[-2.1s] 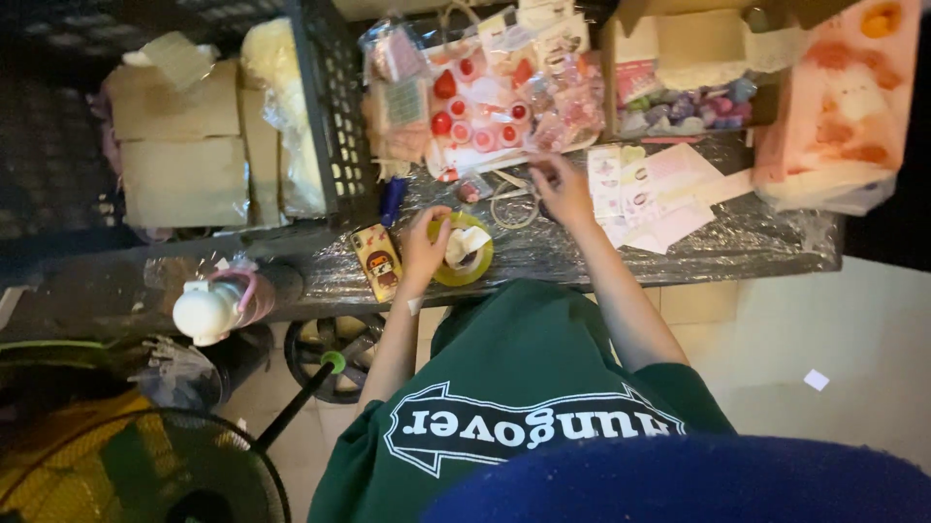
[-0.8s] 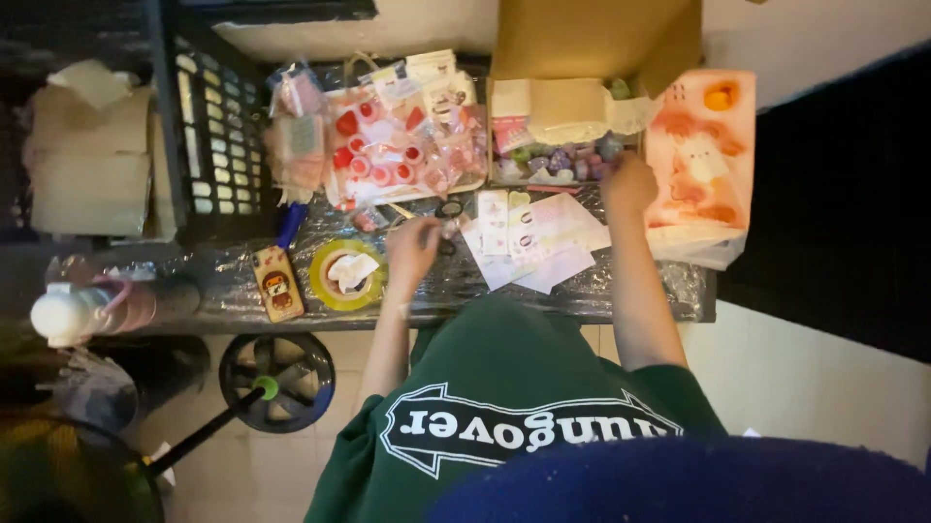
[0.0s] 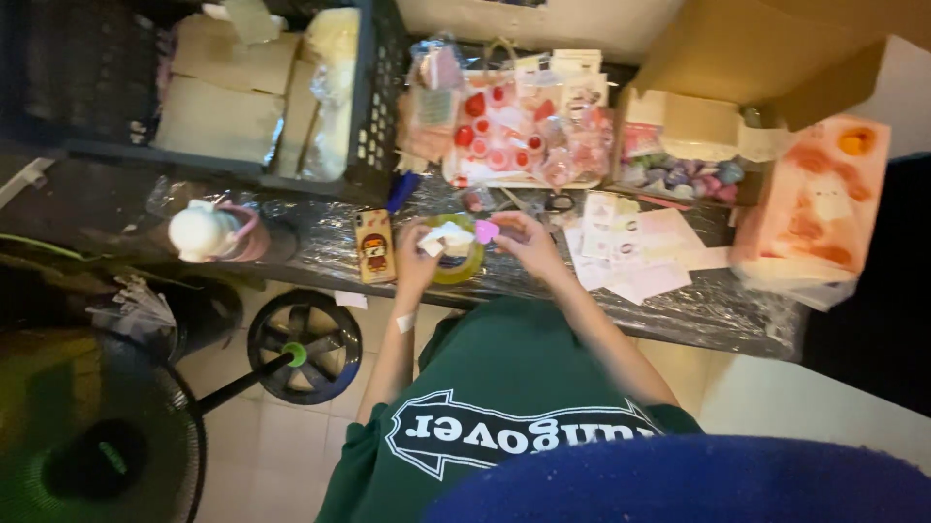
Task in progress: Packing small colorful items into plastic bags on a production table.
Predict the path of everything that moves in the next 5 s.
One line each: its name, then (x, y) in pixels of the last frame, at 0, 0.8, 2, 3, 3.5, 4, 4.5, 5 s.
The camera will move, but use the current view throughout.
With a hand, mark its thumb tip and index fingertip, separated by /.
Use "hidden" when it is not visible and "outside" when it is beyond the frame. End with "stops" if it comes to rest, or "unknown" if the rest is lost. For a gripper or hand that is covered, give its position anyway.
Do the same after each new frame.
pink heart-shaped trinket: (486, 231) (414, 256) (451, 217) (442, 160) (439, 148) (440, 149) (447, 153) (442, 163)
small clear printed plastic bag: hidden hidden hidden hidden hidden hidden (423, 90) (419, 37)
white paper scraps: (447, 238) (425, 223) (446, 252) stops
left hand: (442, 243)/(431, 233) (420, 236)/(431, 229) (444, 233)/(433, 198) (447, 169)/(431, 138) (448, 160)/(430, 128) (447, 156)/(431, 124) (453, 156)/(435, 129) (449, 168)/(433, 144)
right hand: (497, 239)/(494, 218) (420, 266)/(423, 230) (457, 225)/(460, 206) (433, 133)/(443, 130) (432, 111)/(436, 107) (426, 105)/(426, 100) (423, 84)/(425, 80) (421, 10)/(424, 14)

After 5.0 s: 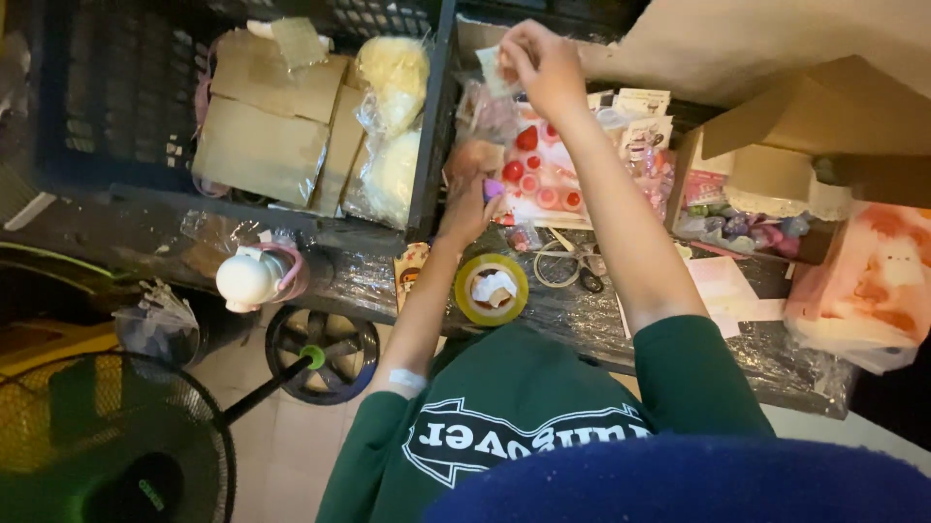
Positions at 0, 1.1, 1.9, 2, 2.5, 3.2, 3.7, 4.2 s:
pink heart-shaped trinket: (493, 189) (501, 236) (530, 215) (541, 208) (511, 234) (517, 238) (515, 264) (510, 269)
small clear printed plastic bag: (498, 70) (512, 238) (505, 226) (502, 235) (493, 262) (491, 273) (488, 287) (491, 288)
left hand: (501, 195)/(485, 168) (507, 249)/(497, 222) (493, 234)/(487, 216) (490, 236)/(476, 207) (489, 259)/(483, 215) (493, 269)/(497, 231) (493, 280)/(502, 239) (501, 281)/(496, 236)
right hand: (504, 43)/(505, 46) (529, 241)/(540, 215) (539, 230)/(532, 210) (549, 223)/(543, 199) (521, 245)/(503, 226) (536, 243)/(516, 235) (531, 272)/(513, 261) (525, 274)/(504, 258)

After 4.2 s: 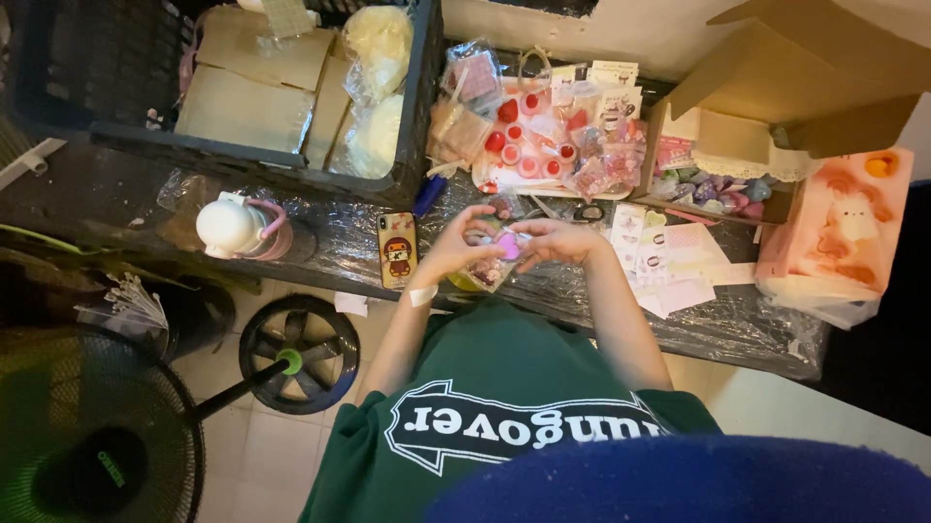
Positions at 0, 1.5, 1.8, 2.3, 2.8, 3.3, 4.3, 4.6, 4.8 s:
pink heart-shaped trinket: (508, 244) (508, 228) (507, 227) (516, 220) (519, 223) (507, 230) (494, 236) stops
small clear printed plastic bag: (490, 263) (487, 252) (485, 248) (490, 245) (490, 244) (494, 246) (498, 228) (497, 222) (496, 220)
left hand: (500, 252)/(494, 211) (501, 253)/(489, 232) (498, 250)/(488, 225) (487, 234)/(482, 214) (485, 231)/(481, 214) (489, 228)/(490, 217) (486, 221)/(488, 210) (486, 218)/(485, 208) (500, 228)/(489, 203)
right hand: (522, 247)/(501, 235) (522, 225)/(496, 216) (521, 224)/(501, 216) (531, 215)/(508, 208) (534, 220)/(507, 212) (519, 229)/(505, 215) (518, 222)/(501, 220) (511, 220)/(505, 224) (515, 212)/(508, 212)

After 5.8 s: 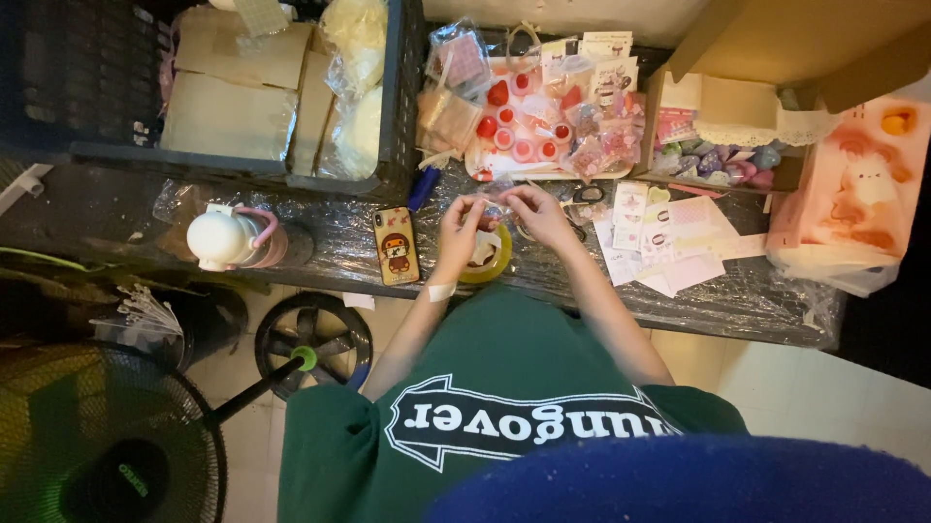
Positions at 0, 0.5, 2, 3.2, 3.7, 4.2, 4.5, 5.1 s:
pink heart-shaped trinket: (490, 215) (490, 218) (632, 124) hidden hidden hidden hidden hidden
small clear printed plastic bag: (492, 208) (491, 212) (629, 118) hidden hidden hidden hidden hidden
left hand: (481, 203)/(486, 203) (475, 203)/(470, 195) (548, 216)/(545, 212) (491, 244)/(482, 237) (442, 236)/(436, 224) (441, 224)/(439, 210) (463, 188)/(459, 163) (464, 168)/(455, 139)
right hand: (509, 199)/(502, 199) (507, 208)/(502, 202) (640, 114)/(652, 96) (557, 209)/(557, 201) (485, 170)/(479, 152) (464, 152)/(464, 152) (466, 159)/(471, 156) (476, 129)/(481, 119)

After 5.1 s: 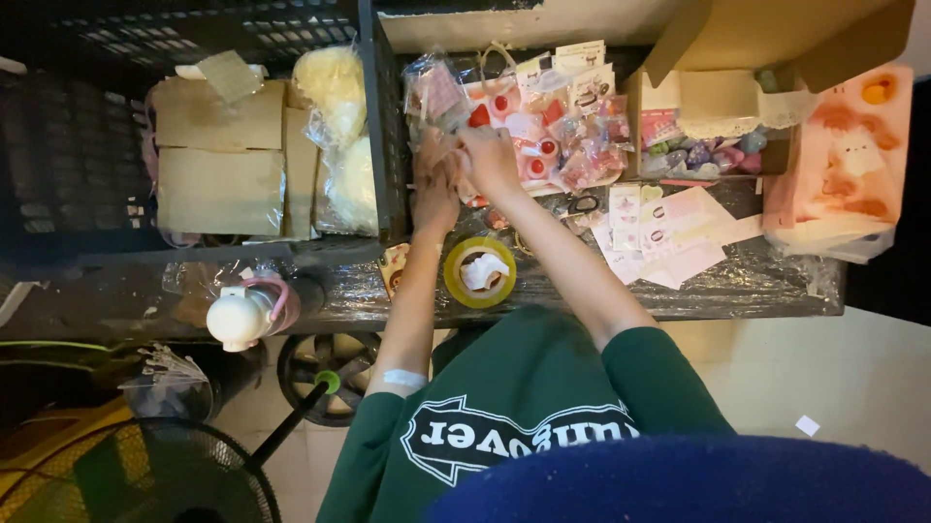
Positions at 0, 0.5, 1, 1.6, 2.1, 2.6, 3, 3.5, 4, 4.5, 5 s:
small clear printed plastic bag: (454, 157) (468, 82) (556, 153) (615, 214) (624, 229) (616, 240) (615, 234) (621, 240) (627, 251) (623, 254) (625, 262)
lavender heart-shaped trinket: hidden hidden hidden hidden hidden hidden (672, 159) (660, 193) (644, 214) (641, 226) (624, 232)
left hand: (453, 186)/(440, 159) (449, 183)/(430, 161) (509, 178)/(526, 171) (605, 195)/(604, 188) (611, 216)/(604, 202) (610, 223)/(595, 206) (605, 220)/(598, 203) (622, 218)/(615, 202) (620, 223)/(611, 215) (624, 226)/(615, 217) (641, 243)/(628, 222)
right hand: (458, 151)/(462, 141) (485, 67)/(491, 66) (573, 131)/(572, 135) (642, 217)/(640, 212) (715, 159)/(717, 155) (659, 153)/(673, 140) (663, 168)/(686, 151) (661, 206)/(664, 176) (653, 226)/(638, 200) (653, 233)/(630, 212) (644, 237)/(617, 222)

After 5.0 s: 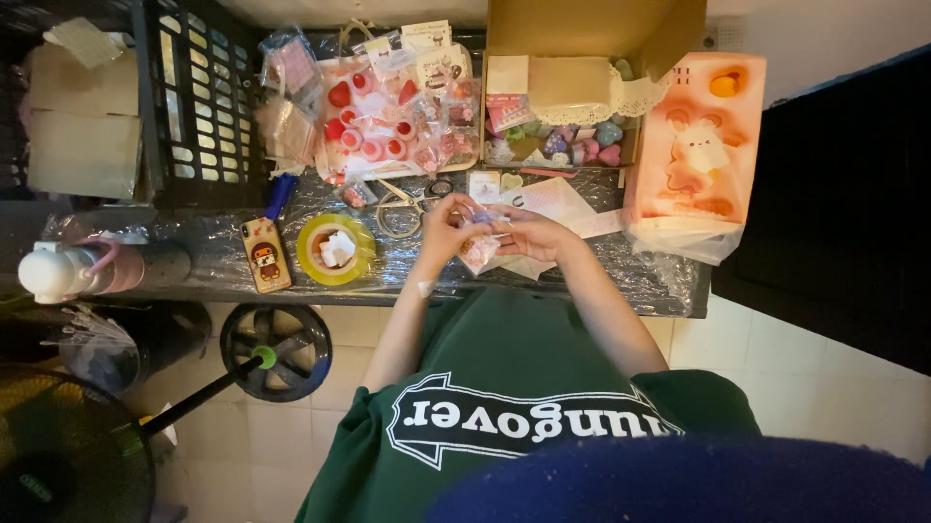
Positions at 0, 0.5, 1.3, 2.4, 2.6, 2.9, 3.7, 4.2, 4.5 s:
small clear printed plastic bag: (479, 247) (481, 247) (482, 245) (484, 242) (480, 245) (480, 234) (478, 223) (493, 223) (495, 229)
lavender heart-shaped trinket: (484, 218) (486, 218) (487, 218) (487, 234) (483, 244) (481, 237) (477, 228) (493, 225) (495, 230)
left hand: (487, 228)/(474, 207) (489, 227)/(476, 204) (478, 231)/(480, 215) (473, 238)/(472, 223) (472, 237)/(469, 222) (468, 234)/(468, 218) (464, 220)/(462, 226) (481, 224)/(481, 220) (482, 227)/(480, 230)
right hand: (498, 222)/(483, 208) (497, 232)/(484, 208) (498, 221)/(482, 202) (496, 244)/(485, 224) (493, 243)/(480, 231) (494, 237)/(488, 221) (494, 222)/(491, 221) (511, 215)/(507, 220) (510, 216)/(507, 223)

